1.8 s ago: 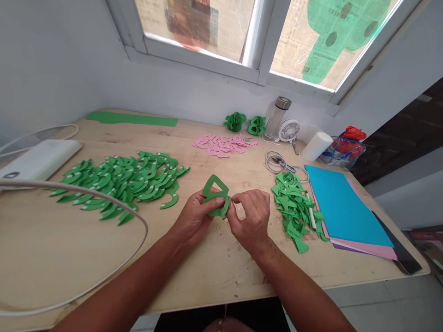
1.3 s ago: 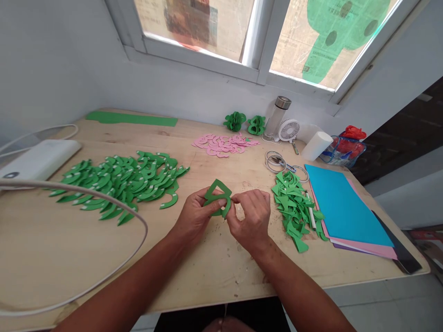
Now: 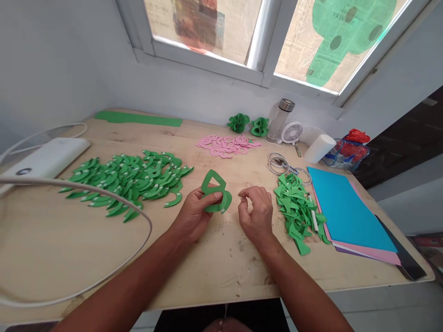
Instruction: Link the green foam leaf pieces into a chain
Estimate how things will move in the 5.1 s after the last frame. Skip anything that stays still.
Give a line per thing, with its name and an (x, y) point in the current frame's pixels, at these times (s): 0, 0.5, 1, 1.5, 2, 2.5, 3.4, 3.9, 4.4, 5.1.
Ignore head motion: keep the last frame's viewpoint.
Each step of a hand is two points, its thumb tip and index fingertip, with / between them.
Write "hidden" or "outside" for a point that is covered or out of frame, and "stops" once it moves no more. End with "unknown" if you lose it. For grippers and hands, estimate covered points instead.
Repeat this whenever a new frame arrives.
linked green foam leaf pieces: (217, 191) (214, 190) (218, 194) (219, 194) (221, 195) (230, 189) stops
left hand: (225, 194)/(220, 192) (222, 194)/(216, 190) (226, 196)/(221, 199) (226, 196)/(222, 198) (228, 198)/(225, 201) (231, 200)/(230, 197) (233, 205)/(233, 196) (233, 206)/(235, 197) (230, 204)/(234, 198) (231, 207)/(237, 202)
right hand: (245, 200)/(240, 200) (239, 201)/(232, 203) (232, 203)/(230, 206) (235, 202)/(228, 206) (233, 201)/(230, 207) (240, 195)/(237, 200) (239, 192)/(235, 201) (236, 197)/(235, 204) (236, 199)/(237, 204) (236, 205)/(240, 209)

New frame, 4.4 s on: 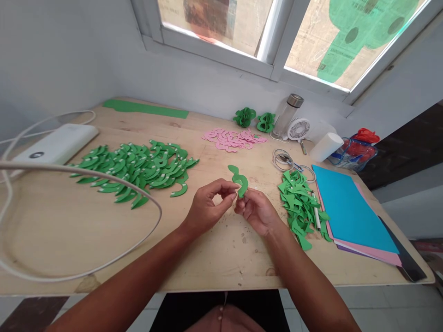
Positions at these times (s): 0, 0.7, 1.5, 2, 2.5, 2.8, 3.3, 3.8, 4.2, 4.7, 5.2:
linked green foam leaf pieces: (240, 181) (239, 183) (239, 186) (240, 187) (240, 187) (240, 188) (239, 188) (239, 191) (242, 188) (241, 186) (240, 184)
left hand: (236, 197)/(240, 191) (237, 199)/(243, 194) (237, 199)/(242, 198) (235, 199)/(241, 192) (236, 199)/(241, 198) stops
right hand: (242, 192)/(243, 197) (242, 197)/(245, 202) (239, 199)/(240, 204) (241, 198)/(243, 203) (242, 197)/(245, 204) (240, 196)/(243, 204) (239, 194)/(241, 203) (237, 194)/(238, 205) (244, 189)/(242, 199) stops

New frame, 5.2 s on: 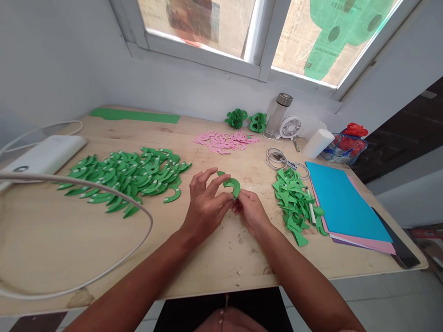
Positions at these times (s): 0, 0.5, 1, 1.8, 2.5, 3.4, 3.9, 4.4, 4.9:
right hand: (234, 192)/(233, 201) (235, 194)/(234, 202) (236, 194)/(234, 203) (236, 193)/(235, 202) (237, 193)/(235, 202) (237, 189)/(234, 197) (235, 192)/(233, 199) (239, 188)/(232, 192) (242, 185)/(232, 188)

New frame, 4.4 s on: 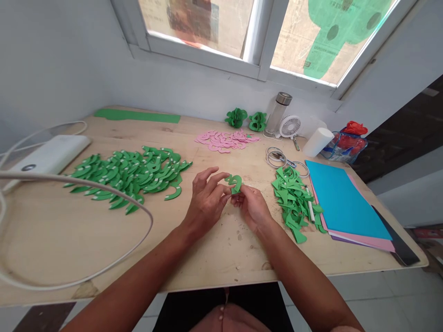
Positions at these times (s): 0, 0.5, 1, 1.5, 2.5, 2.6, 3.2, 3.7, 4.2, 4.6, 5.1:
linked green foam leaf pieces: (236, 183) (238, 177) (232, 178) (233, 178) (232, 177) (232, 177) (232, 178) (231, 177) (228, 173) stops
left hand: (228, 194)/(230, 196) (229, 195)/(232, 196) (231, 194)/(233, 198) (232, 194)/(235, 199) (233, 194)/(233, 202) (233, 194)/(233, 202) (232, 195)/(231, 202) (231, 195)/(230, 200) (228, 190)/(228, 196) (230, 194)/(228, 186) (228, 193)/(230, 191)
right hand: (237, 185)/(230, 190) (241, 182)/(230, 185) (237, 183)/(225, 187) (238, 183)/(227, 186) (236, 185)/(227, 185) (237, 186)/(228, 183) (238, 188)/(228, 180) (246, 180)/(232, 181) (234, 186)/(231, 185) (235, 185)/(233, 187) (236, 184)/(234, 190)

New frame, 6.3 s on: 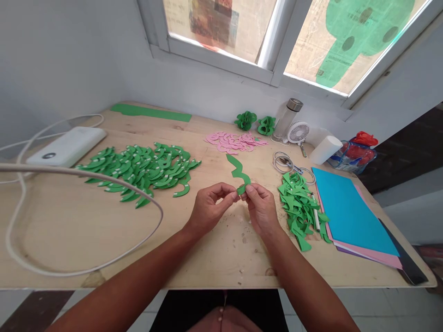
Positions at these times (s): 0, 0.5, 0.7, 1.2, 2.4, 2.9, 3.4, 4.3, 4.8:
linked green foam leaf pieces: (240, 174) (239, 175) (239, 175) (240, 174) (239, 176) (240, 180) (233, 184) (233, 184) (230, 186)
left hand: (237, 195)/(237, 198) (237, 194)/(237, 198) (237, 194)/(235, 199) (235, 192)/(234, 197) (236, 190)/(233, 196) (234, 190)/(236, 190) (233, 188)/(232, 191) (232, 187)/(230, 191) (237, 192)/(231, 193)
right hand: (247, 187)/(243, 194) (246, 188)/(241, 194) (245, 188)/(241, 194) (239, 193)/(237, 194) (240, 192)/(239, 194) (244, 192)/(240, 193) (238, 195)/(234, 196) (240, 194)/(237, 197) (239, 195)/(237, 199)

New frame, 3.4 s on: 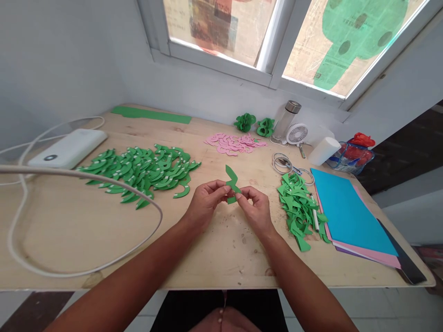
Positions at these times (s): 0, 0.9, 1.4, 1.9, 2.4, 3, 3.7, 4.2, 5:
linked green foam leaf pieces: (233, 184) (232, 185) (230, 187) (229, 187) (230, 188) (228, 191) (237, 204) stops
left hand: (232, 188)/(231, 192) (231, 188)/(229, 191) (236, 192)/(231, 193) (235, 192)/(230, 192) (232, 188)/(229, 192) (228, 185)/(225, 190) (241, 199)/(238, 204) stops
right hand: (237, 195)/(233, 197) (239, 195)/(237, 197) (238, 196)/(237, 199) (238, 197)/(236, 200) (237, 197)/(236, 200) (235, 198)/(234, 202) (241, 193)/(241, 197) (241, 192)/(241, 197) (246, 189)/(243, 197)

